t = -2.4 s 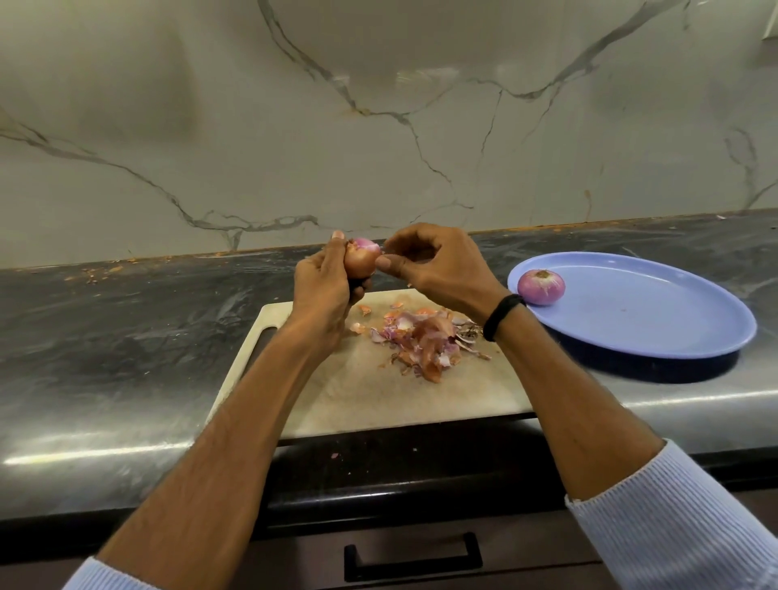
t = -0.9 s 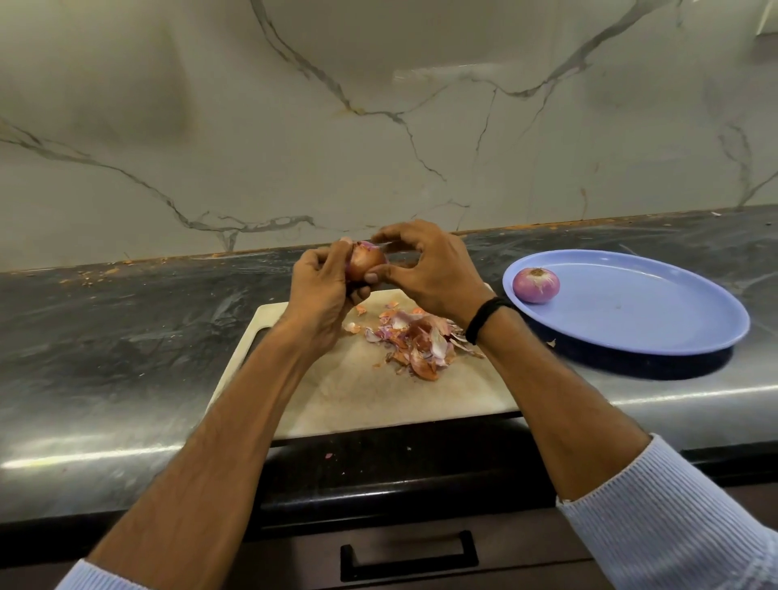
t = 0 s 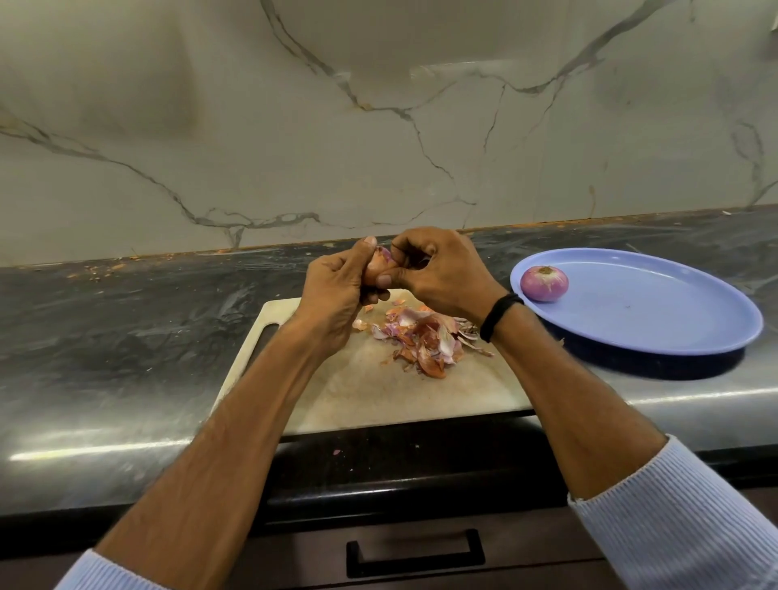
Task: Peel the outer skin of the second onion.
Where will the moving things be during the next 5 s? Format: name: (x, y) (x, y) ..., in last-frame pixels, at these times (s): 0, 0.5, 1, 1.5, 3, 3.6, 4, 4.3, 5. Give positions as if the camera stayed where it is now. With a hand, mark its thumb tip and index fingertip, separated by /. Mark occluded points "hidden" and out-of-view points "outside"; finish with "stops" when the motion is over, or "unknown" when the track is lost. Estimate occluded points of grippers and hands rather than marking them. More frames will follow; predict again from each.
small red onion: (381, 263) (379, 260) (379, 265) (344, 249) (367, 256) (359, 254) (368, 259) (367, 262) (361, 259)
left hand: (368, 240)/(387, 262) (368, 233)/(384, 252) (372, 238)/(378, 252) (320, 222)/(339, 237) (356, 229)/(380, 259) (346, 224)/(362, 253) (359, 230)/(375, 260) (361, 235)/(375, 262) (350, 231)/(365, 262)
right hand: (378, 275)/(394, 264) (388, 261)/(391, 247) (390, 271)/(395, 273) (391, 278)/(402, 279) (387, 260)/(398, 262) (378, 272)/(391, 265) (375, 265)/(387, 245) (379, 262)/(387, 253) (375, 275)/(381, 270)

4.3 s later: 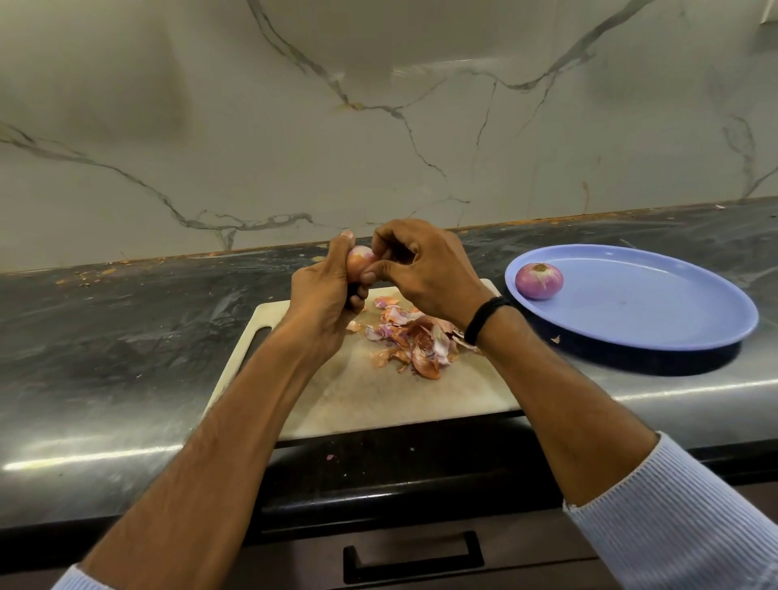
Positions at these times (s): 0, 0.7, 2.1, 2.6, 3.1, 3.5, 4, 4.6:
left hand: (353, 235)/(367, 262) (341, 232)/(358, 262) (349, 220)/(360, 259) (355, 223)/(362, 257) (352, 227)/(352, 260) (350, 224)/(345, 257) (349, 227)/(343, 258) (337, 229)/(338, 257)
right hand: (372, 262)/(379, 253) (368, 275)/(374, 270) (358, 267)/(377, 242) (362, 266)/(377, 247) (364, 268)/(375, 265) (379, 244)/(377, 236) (376, 254)/(375, 254) (363, 259)/(367, 235)

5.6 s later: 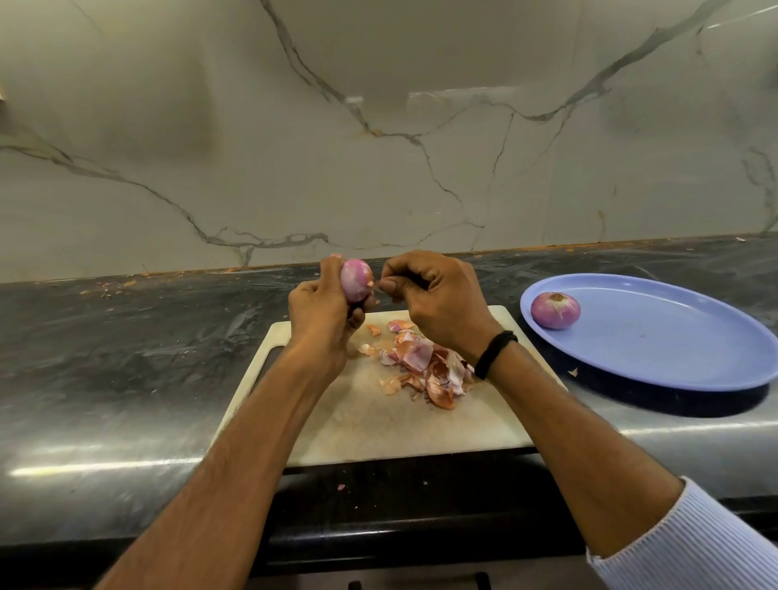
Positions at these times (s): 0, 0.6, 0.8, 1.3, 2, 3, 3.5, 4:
small red onion: (356, 279) (353, 273) (360, 276) (362, 276) (366, 282) (355, 279) (356, 281) (375, 283)
left hand: (343, 259)/(354, 280) (332, 256)/(358, 270) (342, 256)/(364, 270) (344, 253)/(363, 269) (349, 254)/(372, 274) (356, 285)/(374, 280) (331, 241)/(380, 278) (357, 234)/(397, 281)
right hand: (387, 279)/(386, 283) (383, 273)/(393, 261) (381, 277)/(387, 266) (388, 274)/(389, 256) (384, 285)/(388, 277) (428, 261)/(426, 253) (395, 272)/(399, 261) (409, 275)/(399, 272)

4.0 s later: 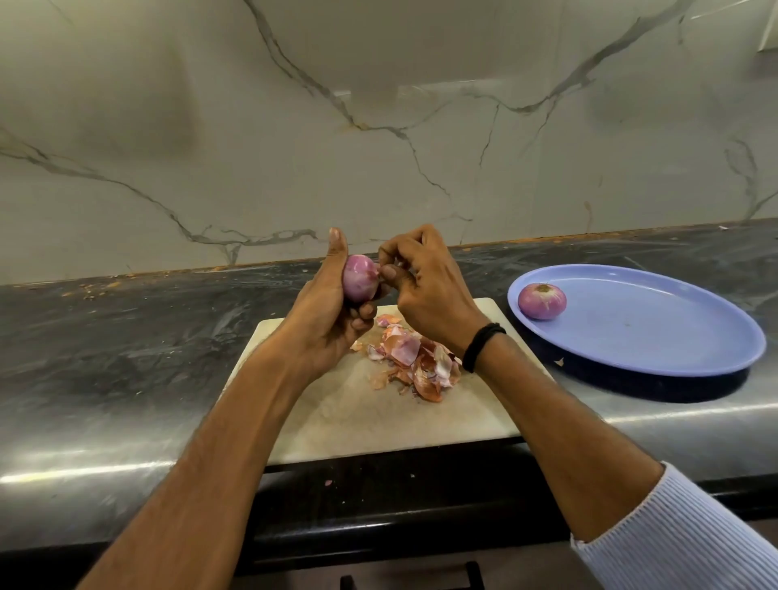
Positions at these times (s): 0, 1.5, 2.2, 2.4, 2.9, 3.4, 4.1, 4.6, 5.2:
small red onion: (360, 277) (328, 275) (327, 272) (330, 272) (334, 271) (355, 264) (370, 259) (388, 264) (387, 267)
left hand: (341, 228)/(383, 275) (299, 236)/(351, 273) (295, 230)/(342, 266) (297, 228)/(345, 266) (307, 229)/(355, 265) (358, 239)/(356, 244) (386, 285)/(360, 230) (404, 290)/(377, 242) (371, 264)/(369, 261)
right hand: (395, 269)/(384, 267) (372, 275)/(378, 267) (386, 277)/(391, 278) (388, 266)/(384, 262) (399, 265)/(389, 255) (395, 261)/(384, 267) (396, 240)/(390, 260) (403, 237)/(388, 258) (398, 251)/(392, 249)

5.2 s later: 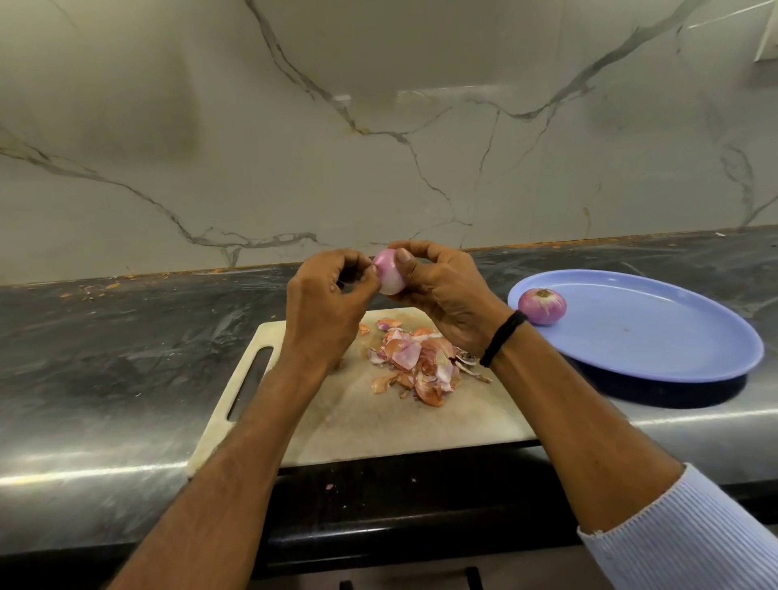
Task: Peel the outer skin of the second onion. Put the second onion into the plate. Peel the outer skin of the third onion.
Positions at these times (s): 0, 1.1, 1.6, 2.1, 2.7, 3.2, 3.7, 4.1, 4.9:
small red onion: (389, 271) (438, 260) hidden hidden (586, 321) stops
small onion with brown skin: hidden hidden (323, 359) (323, 359) (324, 324) (351, 297) (366, 289) (378, 288) (381, 271)
left hand: (373, 268)/(371, 265) (375, 267)/(372, 262) (321, 277)/(309, 263) (283, 283)/(280, 272) (356, 318)/(321, 314) (379, 292)/(349, 288) (394, 294)/(357, 272) (401, 306)/(368, 247) (374, 277)/(367, 251)
right hand: (400, 256)/(393, 253) (437, 234)/(437, 259) (584, 302)/(616, 300) (552, 289)/(556, 275) (439, 277)/(436, 277) (429, 260)/(413, 262) (420, 247)/(404, 263) (395, 267)/(390, 275) (386, 278)/(393, 258)

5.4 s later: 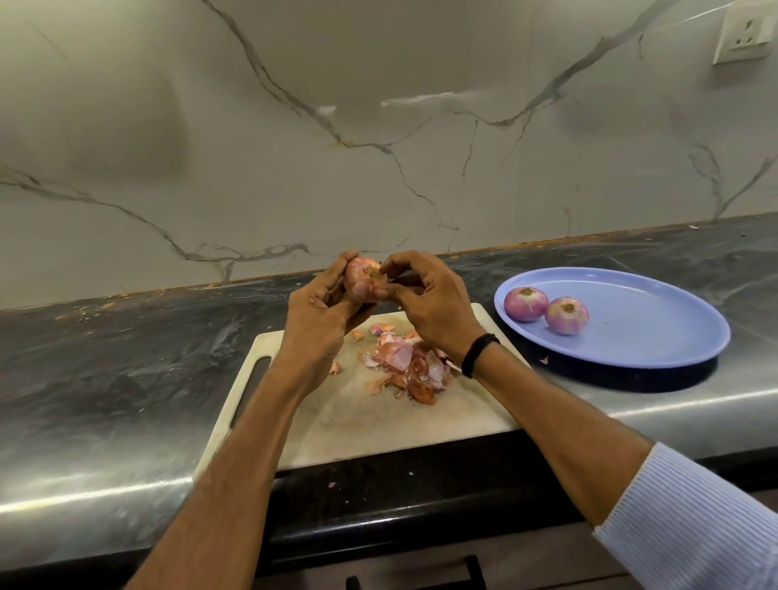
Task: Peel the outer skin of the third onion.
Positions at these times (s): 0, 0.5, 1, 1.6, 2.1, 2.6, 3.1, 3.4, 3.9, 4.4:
small onion with brown skin: (363, 279) (367, 288) (365, 281) (363, 278) (357, 276) (369, 286) (366, 290) (366, 285) (374, 294) (377, 285)
left hand: (366, 288)/(358, 256) (368, 299)/(363, 266) (365, 291)/(357, 258) (364, 286)/(351, 255) (343, 280)/(346, 255) (356, 281)/(360, 262) (341, 278)/(353, 268) (348, 268)/(347, 257) (361, 285)/(362, 273) (362, 282)/(361, 267)
right hand: (379, 286)/(384, 268) (383, 293)/(385, 283) (390, 278)/(390, 269) (403, 292)/(392, 291) (378, 282)/(385, 259) (379, 280)/(380, 279) (376, 284)/(378, 287) (380, 271)/(380, 280) (382, 277)/(388, 279) (388, 266)/(389, 273)

